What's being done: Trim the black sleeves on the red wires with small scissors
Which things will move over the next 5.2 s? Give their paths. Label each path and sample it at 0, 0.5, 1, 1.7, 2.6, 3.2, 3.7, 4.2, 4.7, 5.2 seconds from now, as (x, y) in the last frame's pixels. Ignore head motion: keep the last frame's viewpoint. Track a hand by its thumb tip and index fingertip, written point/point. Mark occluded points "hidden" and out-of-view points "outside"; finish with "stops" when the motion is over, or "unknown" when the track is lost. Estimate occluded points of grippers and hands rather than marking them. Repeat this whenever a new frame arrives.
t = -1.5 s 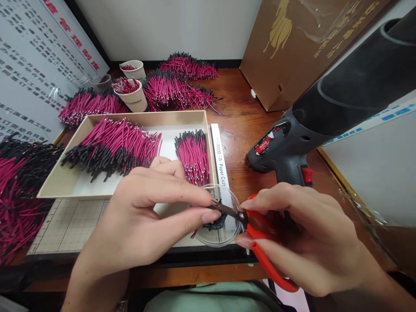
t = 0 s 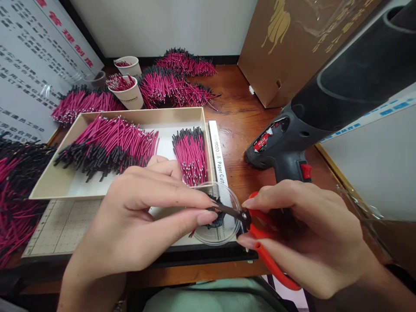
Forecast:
left hand: (212, 202)/(225, 213) (210, 202)/(215, 214) (211, 202)/(211, 212) (212, 201)/(212, 210) (212, 200)/(213, 216) (214, 203)/(218, 216) (214, 201)/(213, 211) (213, 201)/(213, 211) (214, 198)/(217, 211) (210, 199)/(219, 214)
right hand: (248, 226)/(249, 226) (245, 221)/(251, 219) (244, 221)/(248, 222) (239, 220)/(246, 222) (244, 224)/(247, 225) (240, 224)/(251, 225) (237, 223)/(246, 222) (232, 223)/(246, 220) (241, 223)/(249, 219) (238, 219)/(246, 219)

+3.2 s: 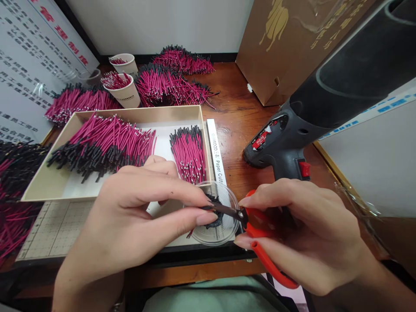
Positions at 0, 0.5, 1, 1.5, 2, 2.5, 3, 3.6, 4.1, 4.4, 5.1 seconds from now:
right hand: (239, 224)/(250, 224) (236, 222)/(245, 221) (231, 222)/(245, 219) (240, 222)/(248, 218) (236, 218)/(245, 218) (236, 219)/(246, 218) (240, 219)/(249, 218) (240, 221)/(252, 219) (237, 220)/(245, 220) stops

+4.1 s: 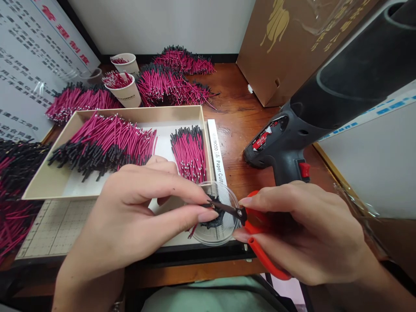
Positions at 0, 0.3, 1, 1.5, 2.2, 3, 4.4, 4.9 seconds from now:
left hand: (210, 200)/(210, 213) (213, 203)/(216, 214) (214, 200)/(214, 210) (214, 197)/(214, 210) (213, 198)/(218, 211) (213, 198)/(214, 211) stops
right hand: (237, 219)/(245, 220) (238, 218)/(249, 218) (236, 219)/(248, 219) (236, 220)/(247, 220) (234, 218)/(243, 216) (236, 217)/(245, 217) (236, 220)/(247, 217) (232, 226)/(246, 222)

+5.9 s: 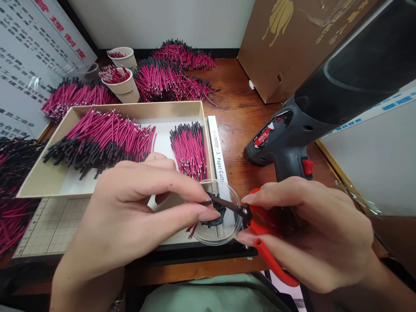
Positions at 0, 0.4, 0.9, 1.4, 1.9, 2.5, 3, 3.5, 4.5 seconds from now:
left hand: (225, 202)/(210, 207) (225, 202)/(210, 210) (223, 199)/(216, 210) (218, 196)/(217, 207) (216, 194)/(221, 209) (213, 198)/(221, 213) (212, 193)/(226, 215) (215, 196)/(221, 216) (208, 196)/(220, 224)

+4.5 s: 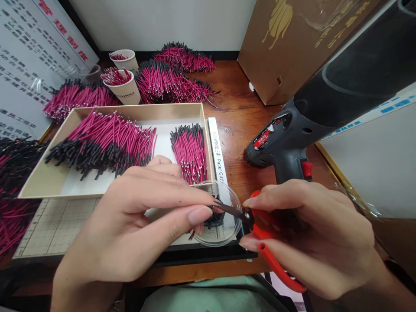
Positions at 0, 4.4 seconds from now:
left hand: (209, 198)/(220, 226) (131, 130)/(160, 126)

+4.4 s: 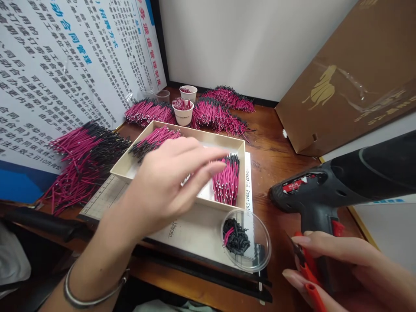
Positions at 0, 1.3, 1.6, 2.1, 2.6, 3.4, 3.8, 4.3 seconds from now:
small red-handled scissors: hidden (304, 270) (300, 272) (300, 271) (295, 272) (293, 270) stops
red wire with black sleeve: hidden (235, 225) (242, 231) (248, 232) (247, 232) (246, 230) (245, 232) (246, 234)
left hand: (220, 160)/(225, 157) (237, 220)/(246, 227) (246, 225)/(251, 234) (255, 227)/(255, 236) (250, 226)/(257, 239) (246, 223)/(254, 235) (242, 224)/(252, 240) (243, 225)/(255, 241)

